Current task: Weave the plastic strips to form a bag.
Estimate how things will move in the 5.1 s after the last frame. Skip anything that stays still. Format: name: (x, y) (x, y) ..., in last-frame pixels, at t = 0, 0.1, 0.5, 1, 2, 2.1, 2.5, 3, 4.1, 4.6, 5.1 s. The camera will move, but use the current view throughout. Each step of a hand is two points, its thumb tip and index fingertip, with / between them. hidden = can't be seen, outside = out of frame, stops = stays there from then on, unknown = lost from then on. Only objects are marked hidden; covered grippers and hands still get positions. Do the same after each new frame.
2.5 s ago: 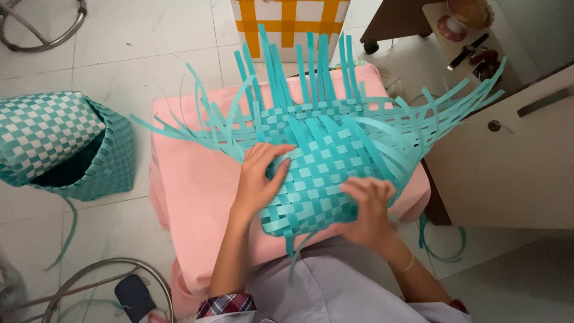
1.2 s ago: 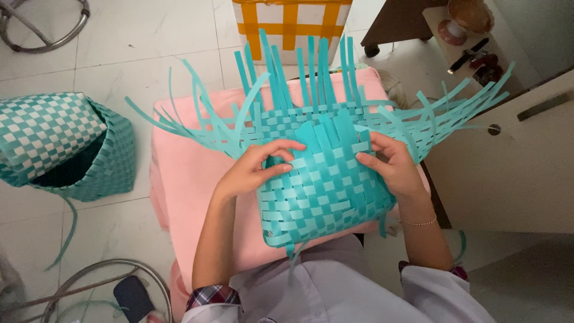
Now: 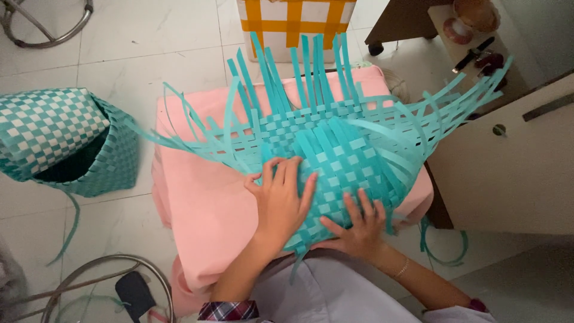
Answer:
partly woven teal plastic bag: (330, 170) (331, 168) (314, 131) (324, 133) (310, 135) (310, 135) (311, 137) stops
left hand: (313, 176)/(301, 160) (321, 181)/(302, 161) (301, 140)/(289, 117) (308, 144)/(293, 114) (264, 168)/(280, 137) (257, 169)/(279, 140) (245, 164)/(274, 142) (256, 171)/(277, 146) (255, 179)/(277, 140) (246, 188)/(260, 131) (246, 196)/(255, 135)
right hand: (311, 249)/(317, 219) (310, 247)/(318, 220) (283, 204)/(290, 175) (315, 193)/(333, 152) (311, 193)/(323, 164) (308, 194)/(311, 167) (259, 213)/(263, 177) (262, 202)/(270, 175) (270, 209)/(266, 167) (274, 208)/(261, 172) (269, 215)/(265, 155)

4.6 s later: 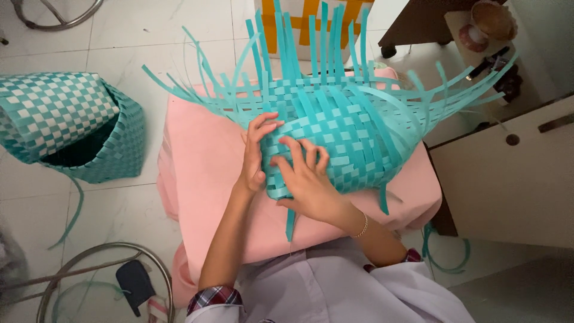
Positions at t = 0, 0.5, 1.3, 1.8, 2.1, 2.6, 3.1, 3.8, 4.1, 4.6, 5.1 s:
left hand: (261, 179)/(276, 124) (260, 188)/(271, 127) (276, 192)/(286, 131) (272, 195)/(274, 130) (272, 197)/(271, 132) (276, 196)/(267, 130) (276, 197)/(261, 134) (280, 194)/(267, 128) (272, 191)/(262, 125) (276, 187)/(266, 124) (284, 145)/(280, 131)
right hand: (284, 202)/(274, 165) (280, 208)/(280, 148) (294, 206)/(288, 157) (296, 202)/(290, 162) (291, 215)/(281, 151) (296, 202)/(286, 154) (300, 204)/(286, 140) (309, 191)/(290, 140) (306, 190)/(288, 138) (307, 186)/(293, 135) (301, 192)/(289, 135)

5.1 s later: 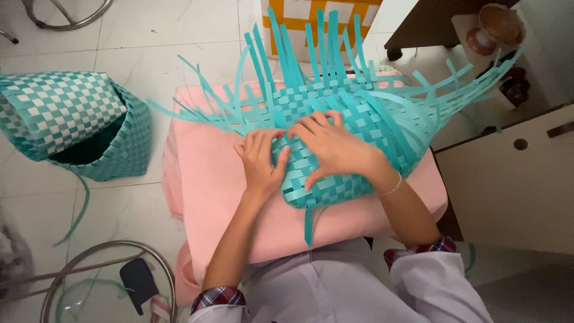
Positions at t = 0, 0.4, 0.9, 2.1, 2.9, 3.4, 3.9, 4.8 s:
partly woven teal plastic bag: (340, 139) (338, 141) (338, 146) (327, 157) (328, 157) (327, 156) (329, 160) (331, 162)
left hand: (288, 147)/(285, 133) (300, 151)/(290, 140) (305, 155)/(294, 142) (282, 144)/(278, 138) (281, 144)/(279, 139) (276, 139)/(276, 136) (294, 123)/(292, 115) (374, 162)/(369, 150)
right hand: (305, 194)/(294, 137) (306, 197)/(290, 141) (387, 112)/(379, 120) (389, 152)/(389, 150) (384, 147)/(391, 143) (380, 167)/(393, 137) (379, 176)/(391, 148) (386, 180)/(386, 174)

